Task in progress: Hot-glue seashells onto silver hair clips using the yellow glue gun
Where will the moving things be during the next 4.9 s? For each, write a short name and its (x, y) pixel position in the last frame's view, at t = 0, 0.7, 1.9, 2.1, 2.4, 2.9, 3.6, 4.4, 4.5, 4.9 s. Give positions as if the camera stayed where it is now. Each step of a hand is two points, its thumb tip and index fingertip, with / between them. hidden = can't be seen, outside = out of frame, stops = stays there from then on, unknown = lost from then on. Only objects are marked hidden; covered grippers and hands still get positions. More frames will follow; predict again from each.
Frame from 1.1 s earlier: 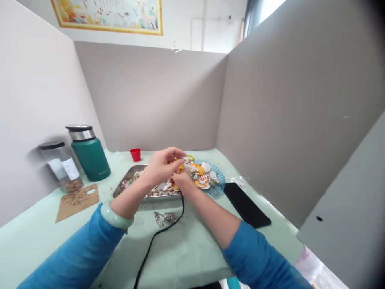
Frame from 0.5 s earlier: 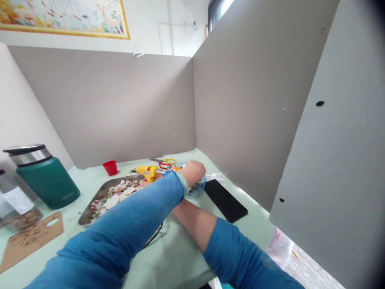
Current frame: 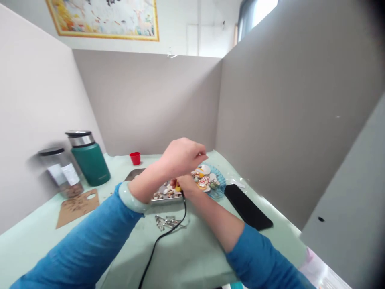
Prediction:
yellow hot glue gun: (178, 181) (177, 165) (179, 165) (179, 165) (179, 165) (181, 165) (185, 164) stops
left hand: (203, 156)/(201, 159) (170, 171)/(167, 175) (159, 192)/(161, 194) (159, 184)/(160, 185) (165, 184)/(163, 181) (166, 179)/(163, 179) (162, 178)/(161, 179) (151, 179)/(153, 180) (156, 183)/(158, 183) (163, 186)/(166, 187)
right hand: (168, 170)/(168, 175) (166, 172)/(168, 174) (168, 173)/(171, 174) (169, 174)/(171, 174) (168, 173)/(170, 173) (169, 174)/(173, 170) stops

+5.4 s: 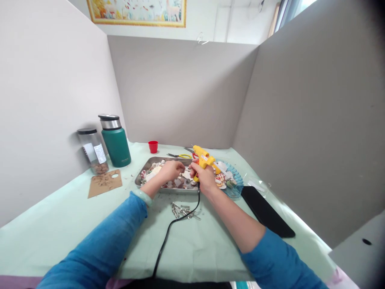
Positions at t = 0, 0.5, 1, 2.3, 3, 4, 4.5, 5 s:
yellow hot glue gun: (205, 159) (204, 158) (203, 158) (203, 159) (201, 158) (195, 160) (192, 161) (192, 161)
silver hair clip: hidden hidden hidden (186, 167) (187, 164) (172, 156) stops
left hand: (180, 171)/(185, 172) (179, 175)/(183, 176) (182, 179)/(183, 180) (188, 169)/(186, 170) (187, 166)/(186, 166) (174, 158)/(173, 158) stops
right hand: (193, 164)/(195, 162) (192, 164)/(194, 162) (191, 164)/(194, 163) (190, 164)/(194, 162) (189, 165)/(192, 162) (187, 162)/(185, 168) (184, 165)/(182, 172) (184, 166)/(182, 172)

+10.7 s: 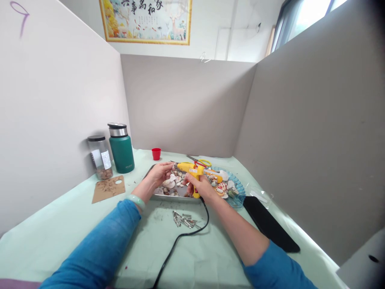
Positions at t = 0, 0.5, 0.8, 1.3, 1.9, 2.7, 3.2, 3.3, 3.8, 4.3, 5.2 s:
yellow hot glue gun: (194, 169) (194, 170) (194, 170) (194, 170) (198, 167) (196, 167) (195, 167) (194, 167) (198, 167) (201, 165) (201, 165)
silver hair clip: (174, 165) (175, 165) (174, 165) (174, 166) (185, 176) (187, 177) (186, 178) (186, 178) (187, 175) stops
left hand: (176, 166)/(176, 165) (176, 166)/(176, 165) (176, 166)/(176, 165) (177, 165)/(177, 166) (185, 178)/(183, 176) (188, 176)/(182, 172) (189, 176)/(182, 172) (190, 175)/(182, 172) (187, 170)/(182, 172) (179, 184)/(180, 186) (189, 174)/(188, 172)
right hand: (186, 174)/(185, 181) (186, 173)/(185, 182) (185, 174)/(185, 183) (186, 174)/(184, 183) (188, 175)/(189, 173) (187, 178)/(186, 175) (185, 181)/(186, 178) (185, 181)/(186, 178) (188, 177)/(190, 174) (190, 175)/(193, 171) (190, 174)/(193, 171)

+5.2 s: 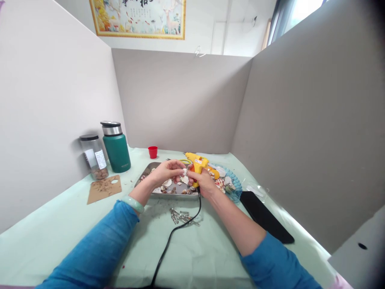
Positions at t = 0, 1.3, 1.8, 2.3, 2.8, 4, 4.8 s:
silver hair clip: (185, 173) (185, 173) (186, 172) (185, 171) (185, 169) (179, 165) (177, 167)
left hand: (186, 171)/(185, 169) (187, 172)/(186, 170) (188, 178)/(186, 173) (188, 176)/(184, 172) (186, 170)/(183, 172) (179, 165)/(176, 164) (176, 169)/(177, 168)

